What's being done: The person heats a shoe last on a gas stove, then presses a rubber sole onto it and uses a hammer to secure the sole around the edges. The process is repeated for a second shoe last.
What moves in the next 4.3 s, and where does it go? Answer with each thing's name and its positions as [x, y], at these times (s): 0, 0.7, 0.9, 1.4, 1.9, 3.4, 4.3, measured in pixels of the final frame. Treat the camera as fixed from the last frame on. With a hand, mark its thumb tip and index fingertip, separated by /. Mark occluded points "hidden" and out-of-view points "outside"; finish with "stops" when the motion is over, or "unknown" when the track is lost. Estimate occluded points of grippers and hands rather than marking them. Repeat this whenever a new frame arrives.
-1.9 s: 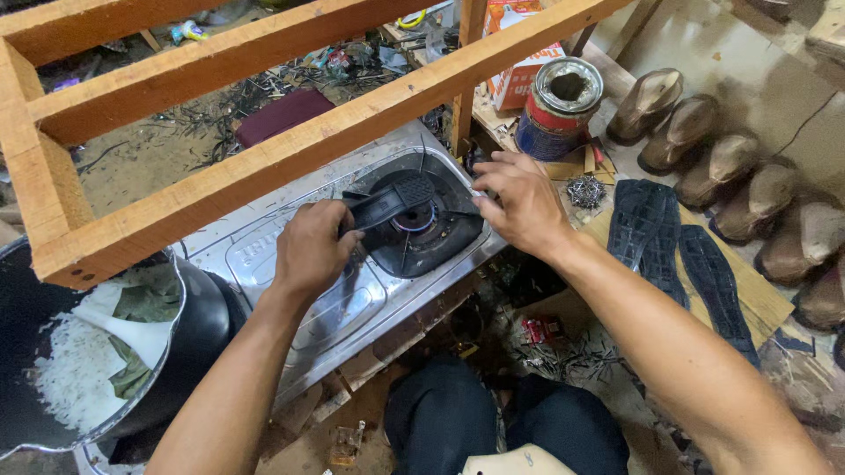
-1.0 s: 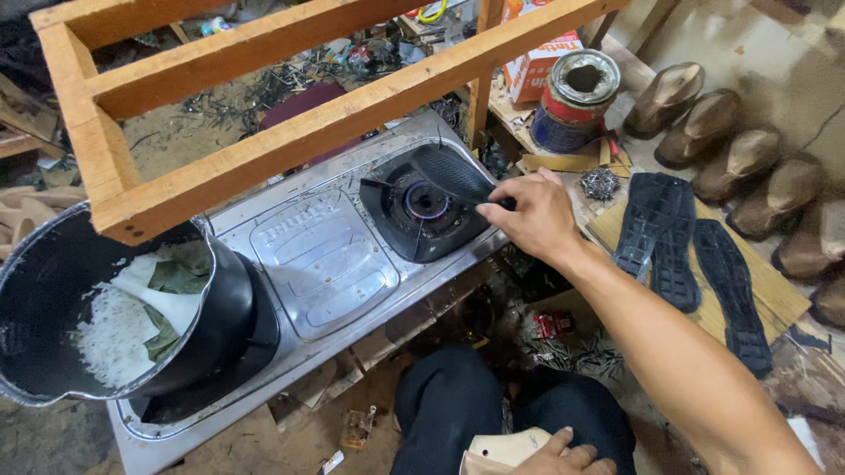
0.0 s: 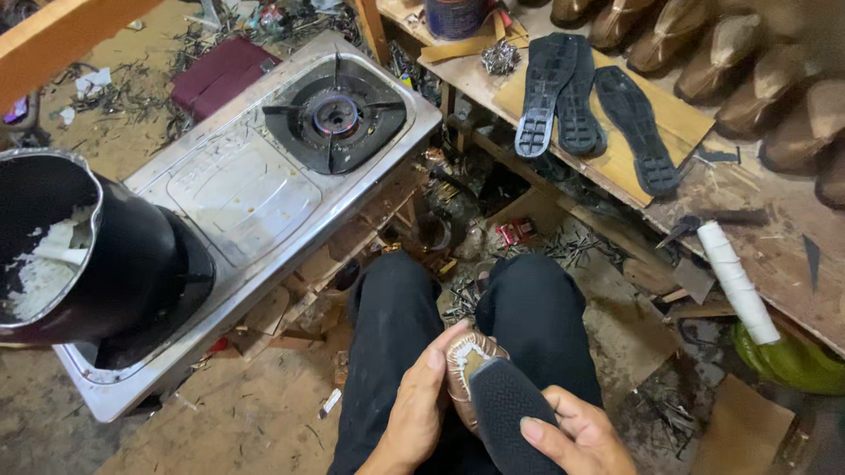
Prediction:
black rubber sole: [511, 420] [502, 402] [507, 400] [506, 410] [515, 424] [529, 441] [514, 443]
brown shoe on a last: [473, 376] [470, 354] [482, 345] [493, 358] [522, 376] [543, 398] [533, 400]
left hand: [432, 349]/[467, 328] [444, 351]/[474, 323] [474, 369]/[478, 327] [469, 375]/[472, 340] [497, 388]/[501, 362] [531, 405]/[516, 397] [511, 398]/[505, 397]
right hand: [527, 425]/[519, 417] [521, 405]/[515, 401] [525, 407]/[519, 403] [519, 425]/[519, 423] [526, 442]/[527, 438] [537, 457]/[540, 449] [531, 433]/[546, 447]

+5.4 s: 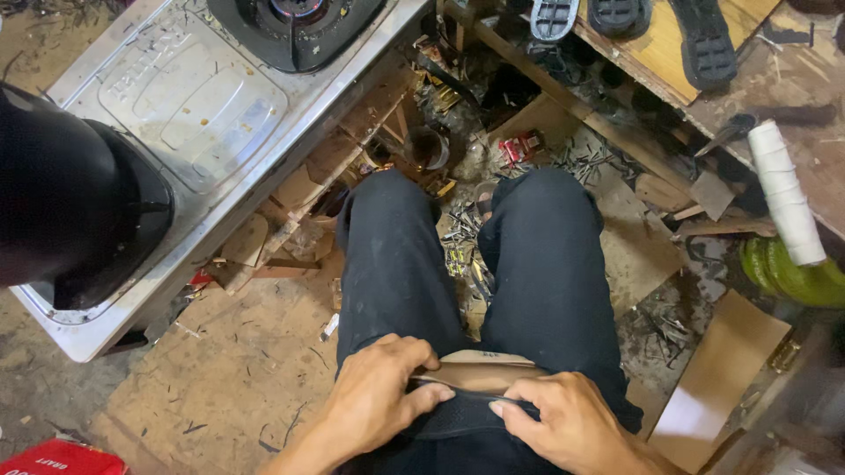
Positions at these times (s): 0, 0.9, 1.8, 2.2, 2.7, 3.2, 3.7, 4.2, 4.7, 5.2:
black rubber sole: [465, 416] [507, 333] [486, 170] [476, 154] [489, 251] [516, 355] [502, 405] [498, 397] [453, 402] [460, 428]
brown shoe on a last: [478, 373] [487, 278] [478, 134] [469, 120] [472, 215] [497, 323] [504, 375] [494, 362] [467, 362] [467, 385]
left hand: [445, 395]/[432, 370] [471, 347]/[457, 303] [470, 151]/[461, 141] [459, 131]/[446, 95] [466, 234]/[472, 171] [509, 365]/[485, 300] [526, 417]/[501, 386] [487, 403]/[476, 351] [462, 411]/[450, 380] [444, 438]/[434, 406]
right hand: [500, 412]/[504, 398] [546, 292]/[554, 241] [498, 185]/[506, 158] [492, 174]/[506, 154] [516, 256]/[526, 229] [533, 376]/[548, 340] [519, 413]/[541, 390] [519, 418]/[536, 388] [485, 401]/[505, 393] [494, 420]/[522, 413]

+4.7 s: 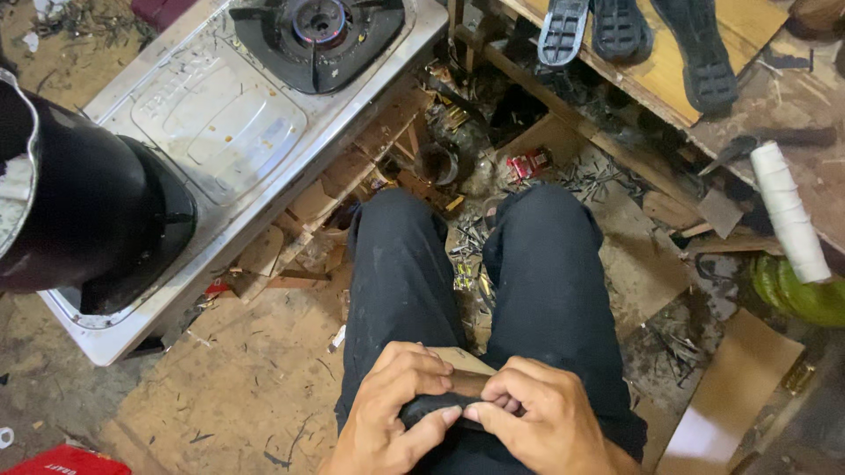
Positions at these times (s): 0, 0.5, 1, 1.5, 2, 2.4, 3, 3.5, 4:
black rubber sole: [446, 409] [452, 434] [482, 443] [494, 425] [494, 440] [488, 438] [471, 443] [487, 380] [467, 367]
brown shoe on a last: [459, 373] [460, 394] [480, 422] [485, 402] [491, 417] [484, 419] [471, 423] [464, 378] [483, 332]
left hand: [453, 417]/[443, 389] [438, 442]/[429, 413] [473, 467]/[483, 397] [453, 442]/[466, 389] [456, 457]/[473, 401] [455, 457]/[471, 402] [451, 458]/[462, 399] [487, 407]/[476, 320] [389, 336]/[400, 307]
right hand: [475, 410]/[494, 403] [484, 428]/[509, 422] [496, 452]/[510, 433] [518, 441]/[518, 388] [533, 443]/[524, 407] [506, 446]/[501, 410] [481, 451]/[490, 389] [463, 438]/[527, 311] [530, 359]/[536, 312]

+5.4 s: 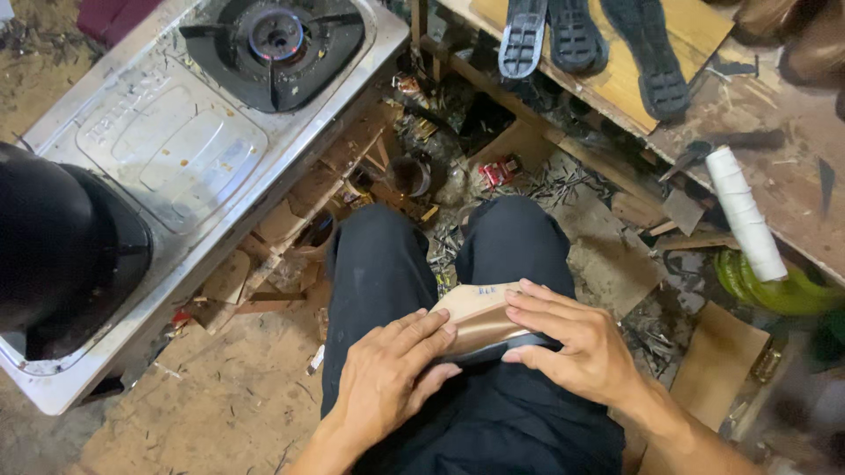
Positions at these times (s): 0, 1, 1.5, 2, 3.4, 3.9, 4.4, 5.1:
black rubber sole: [488, 352] [504, 405] [498, 308] [474, 229] [506, 454] outside outside [525, 454]
brown shoe on a last: [478, 323] [473, 413] [472, 326] [449, 244] [485, 470] outside outside [506, 463]
hammer with white-wrapped handle: [741, 203] [743, 208] [600, 399] [554, 278] outside outside outside outside
left hand: [453, 373]/[450, 329] [457, 298]/[468, 288] [469, 226]/[468, 217] [470, 185]/[443, 174] outside/[499, 415] outside outside/[532, 423] outside/[521, 411]
right hand: [517, 360]/[512, 310] [718, 230]/[769, 190] [548, 361]/[548, 340] [495, 185]/[491, 189] outside/[535, 462] outside outside outside

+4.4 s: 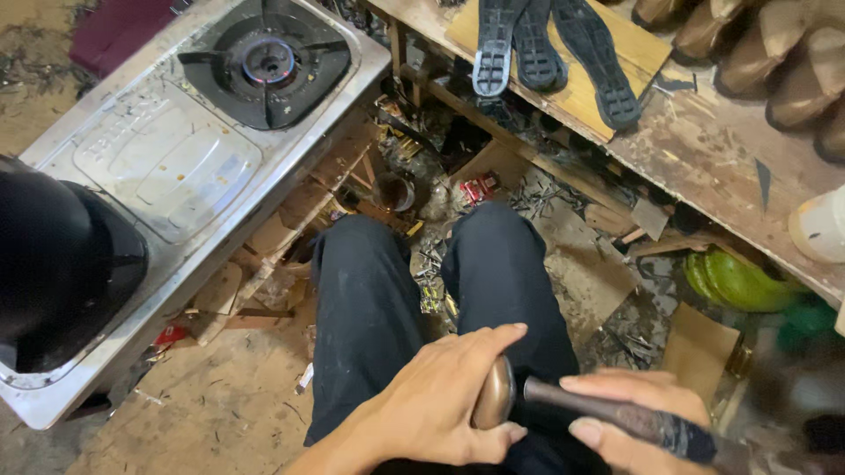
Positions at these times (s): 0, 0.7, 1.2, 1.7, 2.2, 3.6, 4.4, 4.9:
black rubber sole: [512, 389] [514, 363] [517, 392] [535, 405] hidden [455, 247] [486, 277] [462, 162]
brown shoe on a last: [492, 396] [498, 372] [500, 401] [512, 413] [504, 325] [428, 244] [456, 284] [439, 170]
hammer with white-wrapped handle: [647, 426] [565, 417] [620, 414] [639, 399] [623, 404] [500, 251] [550, 291] [518, 171]
left hand: [511, 442]/[517, 331] [509, 402]/[509, 329] [506, 400]/[518, 354] [501, 401]/[525, 327] [487, 389]/[502, 346] [422, 254]/[455, 261] [458, 211]/[462, 221] [450, 136]/[447, 148]
right hand: [586, 428]/[576, 380] [553, 421]/[548, 380] [593, 433]/[580, 391] [585, 412]/[578, 356] [580, 397]/[605, 340] [474, 222]/[474, 229] [537, 265]/[520, 262] [494, 159]/[489, 167]

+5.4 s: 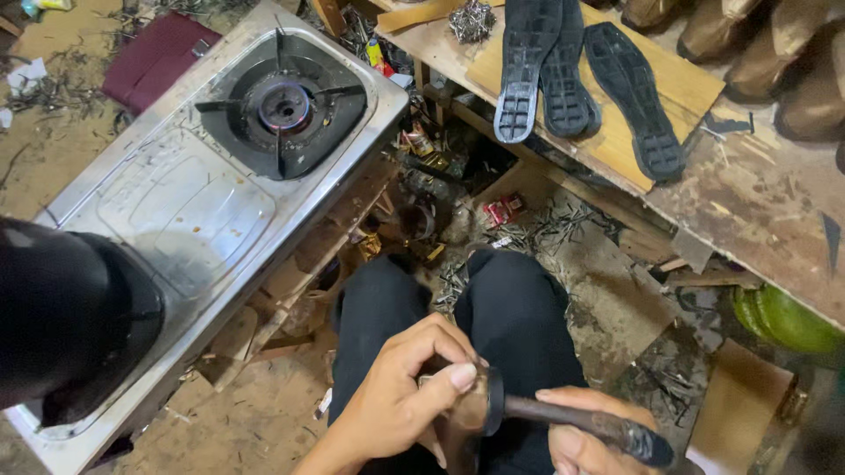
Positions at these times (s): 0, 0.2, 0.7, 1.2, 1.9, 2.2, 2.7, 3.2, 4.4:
black rubber sole: [494, 402] outside outside outside [502, 442] [510, 422] [520, 413] [481, 465] [496, 375]
brown shoe on a last: [462, 416] outside outside outside [469, 438] [473, 420] [483, 417] [470, 419] [486, 347]
hammer with white-wrapped handle: [601, 429] outside outside outside outside outside outside outside outside
left hand: [464, 365]/[460, 368] [476, 469]/[461, 466] outside outside [461, 449]/[498, 435] [484, 452]/[494, 420] [489, 446]/[488, 405] [421, 458]/[416, 374] [413, 362]/[425, 341]
right hand: [564, 428]/[549, 388] outside/[555, 472] outside outside outside/[589, 458] outside outside/[571, 465] outside outside

